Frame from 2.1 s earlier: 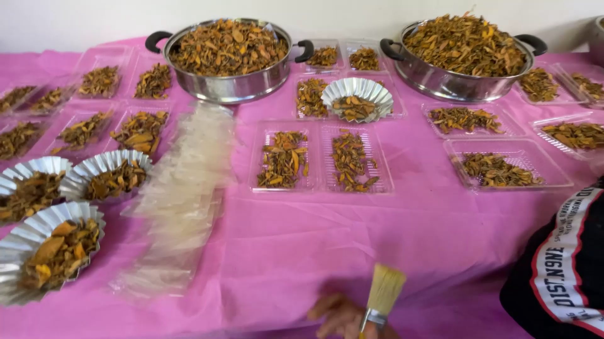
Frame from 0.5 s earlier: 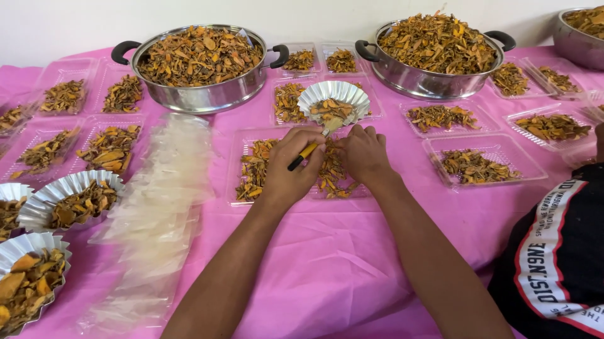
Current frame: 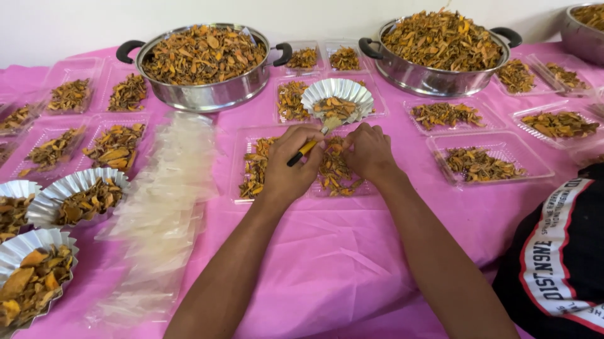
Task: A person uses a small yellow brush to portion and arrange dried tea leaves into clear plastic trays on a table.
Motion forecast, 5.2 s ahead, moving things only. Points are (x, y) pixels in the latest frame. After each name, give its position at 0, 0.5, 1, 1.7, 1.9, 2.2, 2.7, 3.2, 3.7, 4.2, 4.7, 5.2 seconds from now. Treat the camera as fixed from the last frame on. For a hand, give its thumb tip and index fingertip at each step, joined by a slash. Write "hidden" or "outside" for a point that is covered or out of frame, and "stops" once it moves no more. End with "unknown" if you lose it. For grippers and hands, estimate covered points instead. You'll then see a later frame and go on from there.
small yellow-handled brush: (312, 143) (311, 144) (308, 147) (301, 143) (310, 151) (314, 154) (298, 146) (302, 148) (302, 148) (307, 149) (305, 150) (302, 146)
left hand: (322, 143)/(324, 138) (319, 144)/(322, 141) (318, 145)/(319, 141) (310, 140)/(313, 133) (318, 149)/(318, 146) (320, 150)/(321, 148) (308, 143)/(309, 141) (309, 144)/(309, 141) (309, 143)/(309, 142) (315, 144)/(316, 141) stops
right hand: (345, 152)/(345, 150) (350, 151)/(349, 148) (349, 149)/(348, 145) (349, 140)/(347, 135) (348, 139)/(345, 133) (348, 142)/(346, 134) (348, 144)/(343, 139) (347, 154)/(343, 150) (349, 146)/(344, 142) (346, 139)/(342, 123) stops

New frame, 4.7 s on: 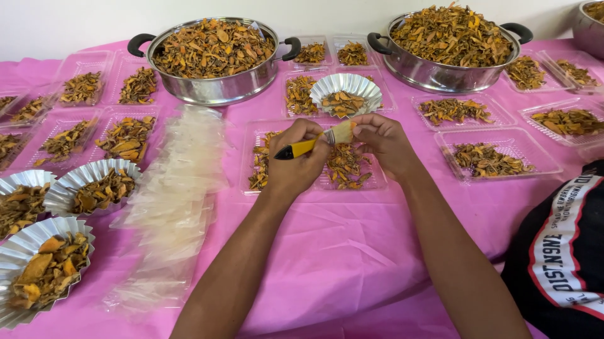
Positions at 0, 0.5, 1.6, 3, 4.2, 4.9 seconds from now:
small yellow-handled brush: (313, 143) (311, 139) (322, 149) (315, 147) (326, 145) (325, 154)
left hand: (323, 138)/(323, 134) (322, 137)/(323, 133) (332, 145)/(332, 144) (326, 141)/(326, 141) (337, 146)/(340, 137) (334, 150)/(332, 150)

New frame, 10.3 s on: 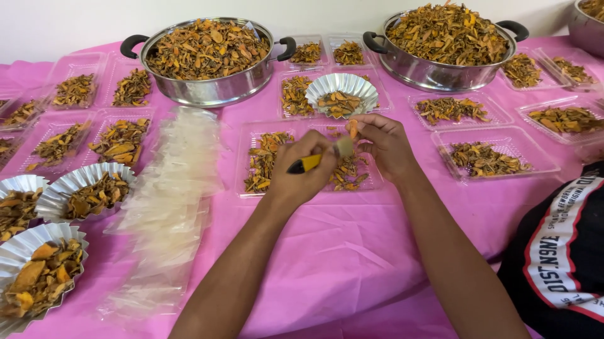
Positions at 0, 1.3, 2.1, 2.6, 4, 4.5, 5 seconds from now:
small yellow-handled brush: (319, 158) (307, 150) (310, 152) (315, 155) (313, 160) (309, 148) (319, 156)
left hand: (330, 151)/(330, 150) (318, 145)/(315, 143) (319, 148)/(316, 146) (323, 151)/(321, 150) (324, 153)/(324, 152) (320, 144)/(321, 141) (328, 152)/(330, 149)
right hand: (357, 127)/(351, 120) (354, 119)/(346, 124) (345, 156)/(344, 151) (347, 145)/(338, 138) (352, 131)/(346, 115) stops

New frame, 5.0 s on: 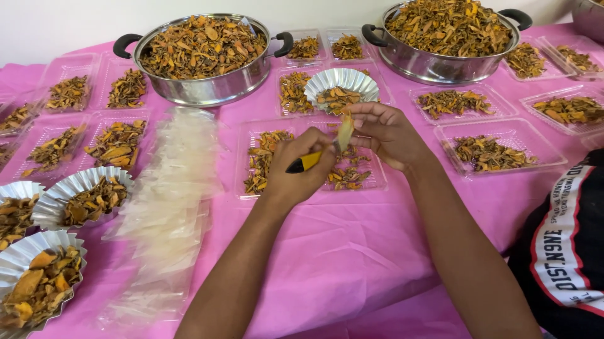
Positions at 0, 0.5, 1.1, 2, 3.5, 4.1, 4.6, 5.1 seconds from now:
small yellow-handled brush: (319, 154) (307, 153) (319, 154) (308, 148) (315, 149) (305, 142) (311, 157) (310, 152)
left hand: (328, 150)/(330, 147) (317, 145)/(320, 145) (326, 150)/(327, 150) (320, 140)/(324, 136) (327, 147)/(328, 143) (320, 140)/(324, 137) (321, 149)/(321, 148) (320, 144)/(323, 140)

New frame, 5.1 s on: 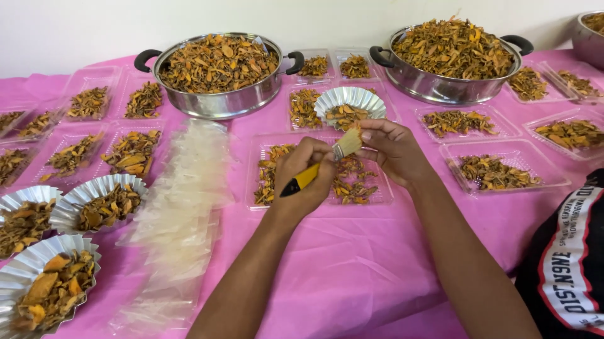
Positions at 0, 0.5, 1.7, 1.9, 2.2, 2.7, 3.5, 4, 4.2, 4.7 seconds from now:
dried orange leaf piece: (359, 137) (360, 140) (354, 140) (356, 141) (354, 145) (355, 141) (344, 148) stops
left hand: (331, 160)/(334, 156) (333, 158)/(336, 153) (334, 161)/(335, 159) (339, 164)/(339, 158) (346, 164)/(346, 155) (346, 170)/(345, 161) (337, 158)/(339, 149) (335, 158)/(336, 152) stops
right hand: (364, 138)/(359, 124) (358, 141)/(358, 123) (361, 140)/(355, 124) (360, 142)/(354, 126) (359, 141)/(356, 125) (359, 140)/(355, 126) (350, 150)/(345, 134) stops

